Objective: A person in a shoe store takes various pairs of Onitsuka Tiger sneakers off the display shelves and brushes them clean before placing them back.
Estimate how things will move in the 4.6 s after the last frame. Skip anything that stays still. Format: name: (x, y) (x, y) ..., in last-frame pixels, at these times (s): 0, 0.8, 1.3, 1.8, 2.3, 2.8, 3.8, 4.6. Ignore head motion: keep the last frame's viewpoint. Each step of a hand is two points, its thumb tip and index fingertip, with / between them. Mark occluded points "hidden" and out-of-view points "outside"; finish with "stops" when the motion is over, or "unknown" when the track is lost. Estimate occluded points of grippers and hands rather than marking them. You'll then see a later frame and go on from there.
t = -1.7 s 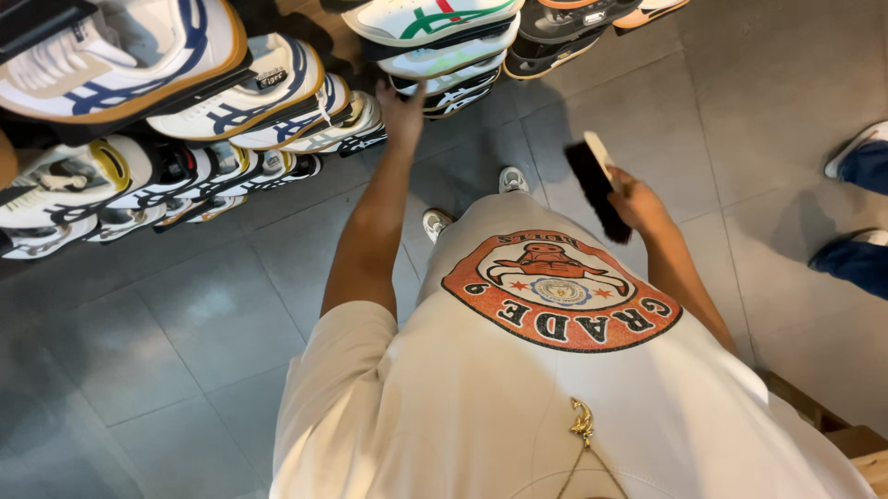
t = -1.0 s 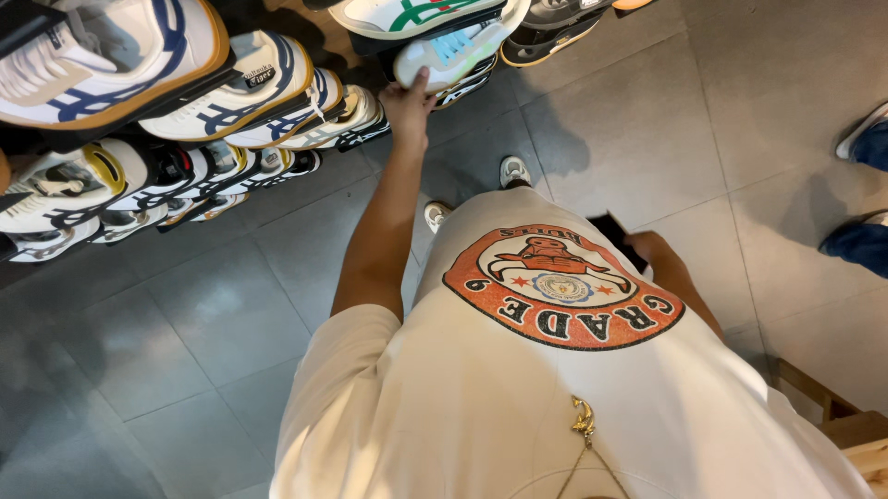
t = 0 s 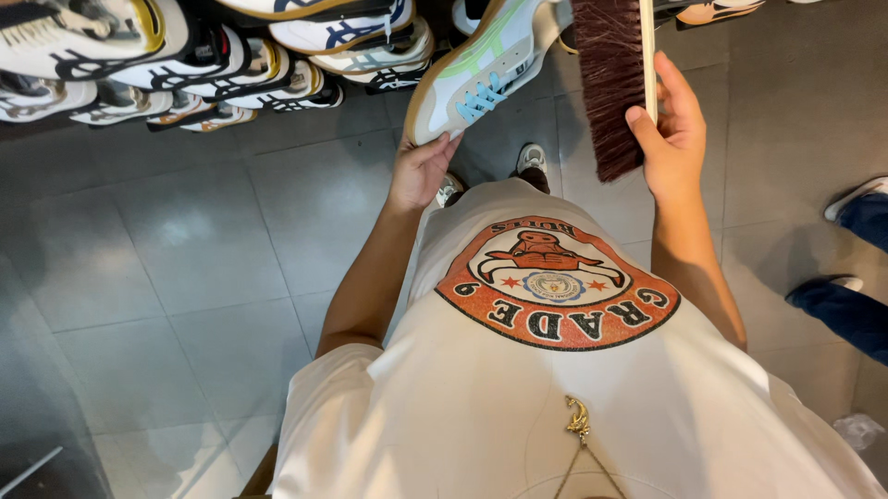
hand brush with dark bristles: (617, 76) (643, 114) (540, 114) (739, 110) (778, 115) (559, 175) (536, 184) (754, 112)
white sneaker with blue laces and lime stripes: (479, 72) (452, 102) (483, 91) (588, 82) (595, 84) (572, 72) (525, 58) (592, 103)
left hand: (452, 143)/(435, 103) (408, 153)/(406, 122) (462, 152)/(438, 92) (482, 131)/(494, 96) (494, 132)/(522, 106) (486, 116)/(519, 113) (453, 127)/(468, 81) (463, 140)/(490, 93)
right hand: (634, 118)/(660, 69) (646, 135)/(691, 98) (592, 182)/(571, 139) (739, 158)/(763, 111) (761, 174)/(845, 131) (609, 233)/(593, 202) (587, 234)/(572, 202) (735, 165)/(802, 105)

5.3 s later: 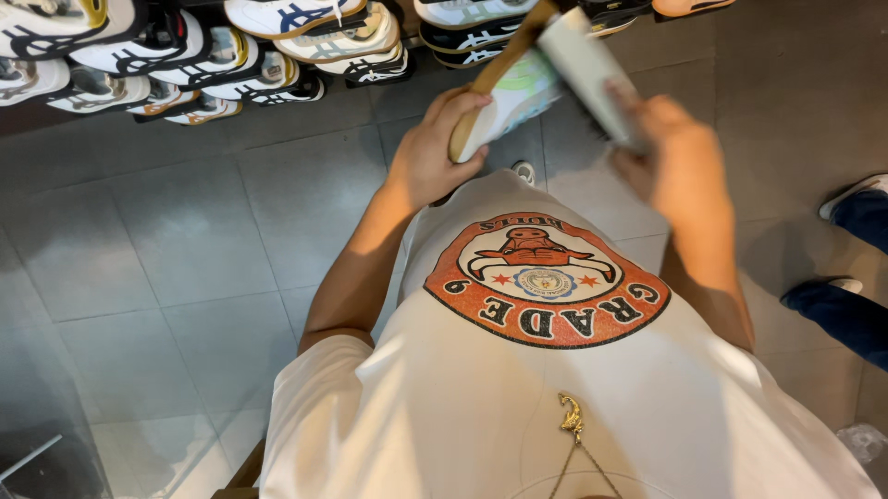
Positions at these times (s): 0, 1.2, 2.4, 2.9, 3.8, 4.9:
hand brush with dark bristles: (590, 80) (532, 130) (548, 90) (529, 11) hidden (564, 225)
white sneaker with blue laces and lime stripes: (513, 90) (497, 139) (450, 143) (387, 151) (382, 113) outside
left hand: (485, 161)/(488, 107) (464, 139)/(456, 146) (424, 160)/(411, 162) (363, 167)/(352, 166) (341, 130)/(329, 116) outside
right hand: (624, 163)/(614, 94) (577, 180)/(548, 127) (564, 137)/(560, 77) (518, 5)/outside unknown

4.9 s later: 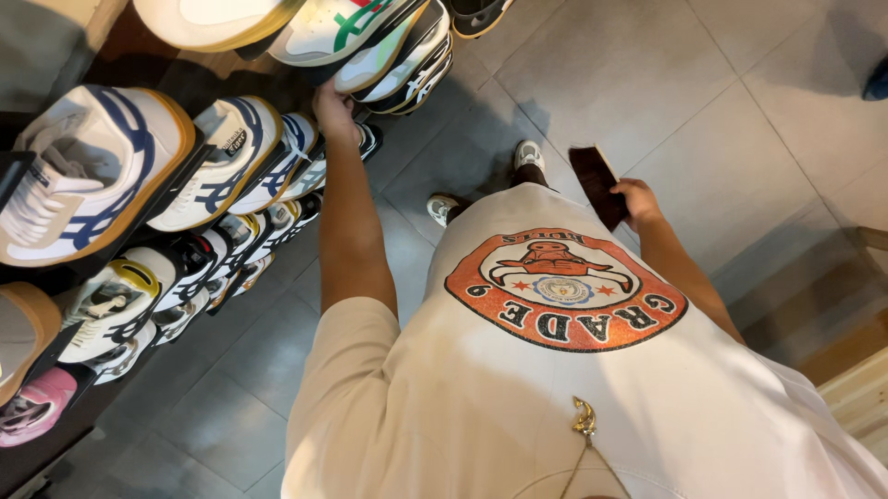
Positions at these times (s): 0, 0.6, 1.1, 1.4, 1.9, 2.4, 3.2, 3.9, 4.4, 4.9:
hand brush with dark bristles: (598, 186) (601, 189) (601, 193) (600, 193) (594, 195) (622, 209) (636, 201) (549, 102) (457, 118) (416, 215)
white sneaker with sage green stripes: (407, 65) (407, 65) (407, 65) (407, 65) (407, 65) (407, 65) (422, 74) (457, 144) (416, 156) (392, 131)
left hand: (332, 60)/(332, 56) (313, 62)/(320, 56) (301, 46)/(293, 57) (312, 66)/(325, 73) (321, 96)/(340, 101) (360, 84)/(353, 103) (397, 81)/(390, 99) (444, 184)/(440, 199) (407, 216)/(401, 213) (380, 225)/(376, 212)
right hand: (609, 192)/(613, 179) (610, 194)/(617, 183) (609, 198)/(616, 187) (608, 197)/(614, 187) (610, 201)/(610, 204) (631, 203)/(642, 206) (658, 198)/(659, 209) (569, 107)/(558, 71) (517, 133)/(489, 109) (488, 224)/(455, 212)

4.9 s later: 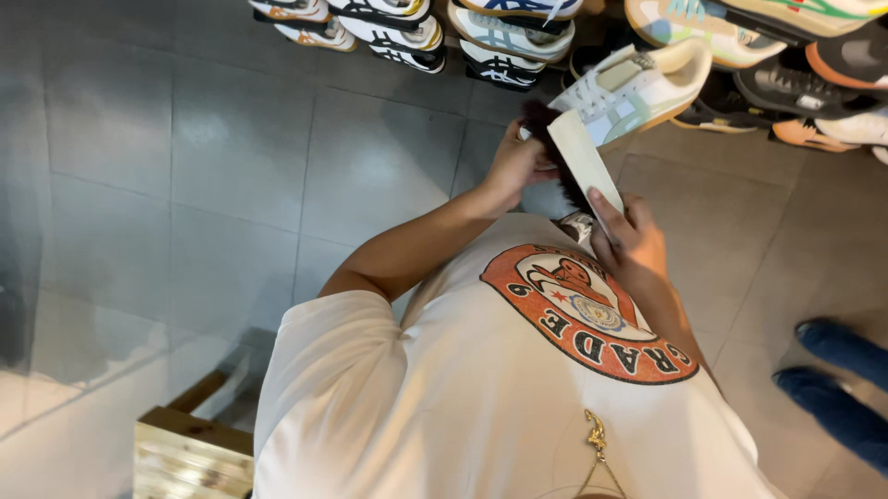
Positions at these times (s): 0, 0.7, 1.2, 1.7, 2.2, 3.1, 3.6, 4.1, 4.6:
hand brush with dark bristles: (574, 164) (665, 189) (784, 187) (829, 182) (702, 189) (771, 162) (615, 177) (771, 169) (726, 181)
white sneaker with sage green stripes: (624, 94) (647, 145) (686, 173) (700, 160) (667, 179) (661, 159) (679, 125) (644, 141) (629, 151)
left hand: (555, 135)/(542, 125) (611, 195)/(614, 128) (641, 224)/(673, 179) (643, 217)/(669, 167) (634, 225)/(641, 178) (636, 173)/(618, 132) (578, 145)/(569, 140) (563, 151)/(549, 150) (577, 159)/(560, 153)
right hand: (605, 231)/(606, 196) (697, 255)/(717, 218) (788, 268)/(811, 222) (824, 246)/(861, 201) (716, 260)/(739, 215) (744, 226)/(784, 183) (636, 246)/(649, 206) (740, 232)/(779, 196) (722, 245)/(747, 217)

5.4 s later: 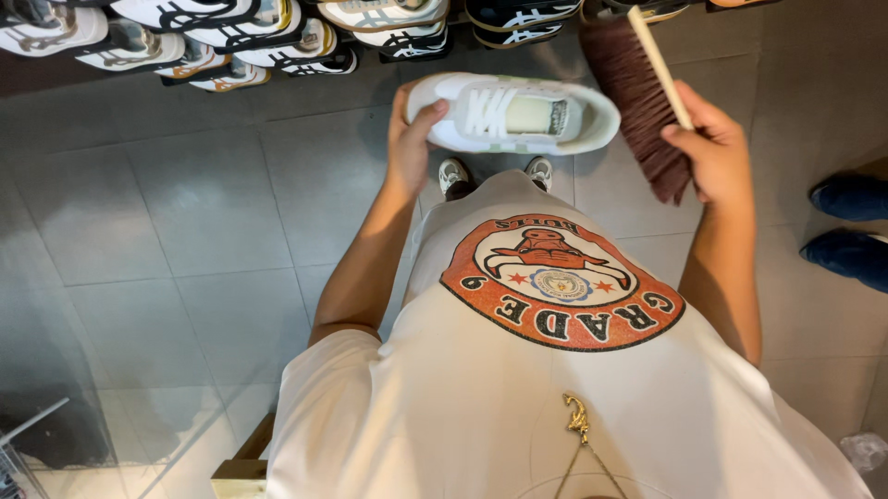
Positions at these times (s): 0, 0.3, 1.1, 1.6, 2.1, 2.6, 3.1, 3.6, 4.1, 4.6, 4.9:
hand brush with dark bristles: (640, 104) (598, 123) (634, 145) (599, 117) (575, 109) (574, 136) (541, 18) (496, 33) (497, 52) (512, 23) (598, 71)
white sneaker with sage green stripes: (513, 115) (490, 126) (522, 98) (508, 106) (504, 124) (488, 139) (401, 195) (395, 165) (387, 176) (412, 163) (464, 134)
left hand: (444, 111)/(430, 91) (453, 127)/(425, 93) (495, 152)/(518, 120) (472, 145)/(506, 143) (472, 165)/(500, 158) (458, 177)/(473, 148) (389, 237)/(395, 206) (374, 209)/(383, 177) (376, 213)/(383, 182) (390, 200)/(392, 169) (411, 133)/(404, 128)
right hand: (664, 141)/(678, 89) (614, 161)/(628, 119) (645, 176)/(645, 144) (634, 171)/(637, 130) (590, 172)/(581, 130) (575, 150)/(572, 117) (531, 50)/outside (508, 73)/(497, 25) (514, 75)/(502, 39) (516, 65)/(515, 17) (590, 93)/(613, 54)

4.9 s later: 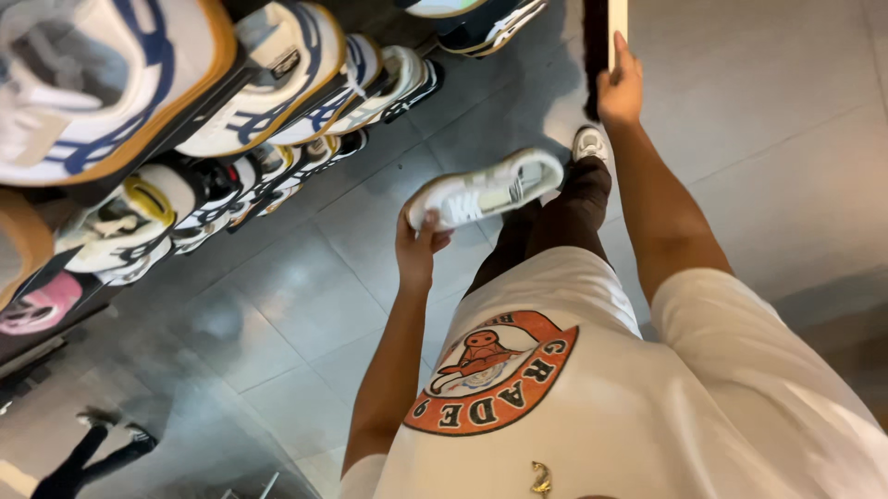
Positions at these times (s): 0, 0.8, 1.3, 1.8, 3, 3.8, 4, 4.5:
hand brush with dark bristles: (606, 49) (575, 202) (579, 209) (583, 214) (625, 67) outside hidden hidden
white sneaker with sage green stripes: (486, 191) (517, 19) (495, 19) hidden hidden hidden hidden hidden
black sneaker with white stripes: (488, 25) hidden hidden hidden outside hidden hidden hidden
left hand: (433, 219)/(426, 208) (451, 45)/(455, 50) (438, 35)/(441, 30) (434, 35)/(449, 32) outside unknown
right hand: (607, 76)/(618, 22) (592, 233)/(589, 210) (599, 238)/(595, 215) (603, 243)/(598, 220) (647, 96)/(640, 82) outside unknown

